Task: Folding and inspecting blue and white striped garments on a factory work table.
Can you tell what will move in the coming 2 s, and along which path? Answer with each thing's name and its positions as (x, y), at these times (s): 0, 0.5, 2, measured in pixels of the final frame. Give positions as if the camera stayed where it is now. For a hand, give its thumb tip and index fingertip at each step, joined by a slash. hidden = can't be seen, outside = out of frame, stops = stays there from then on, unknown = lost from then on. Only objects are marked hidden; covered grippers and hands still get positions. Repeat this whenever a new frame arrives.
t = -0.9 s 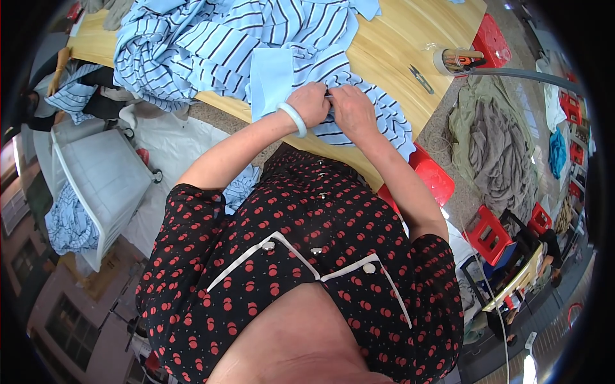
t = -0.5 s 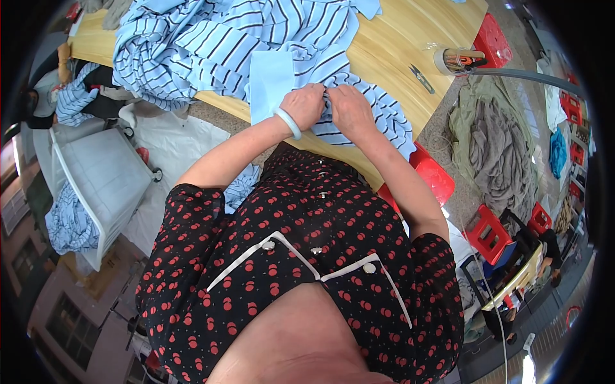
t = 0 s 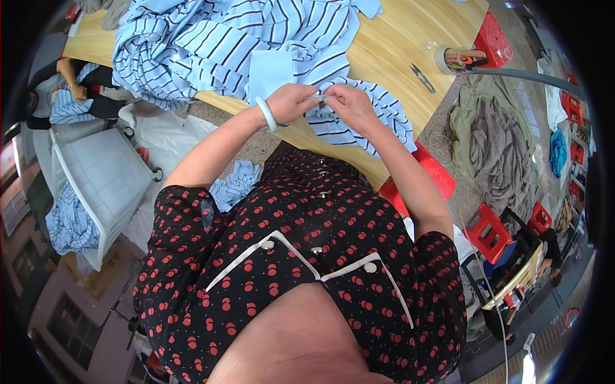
left hand: (314, 102)/(308, 101) (319, 98)/(306, 91) (338, 96)/(329, 99)
right hand: (329, 103)/(329, 100) (329, 117)/(329, 111) (345, 104)/(344, 98)

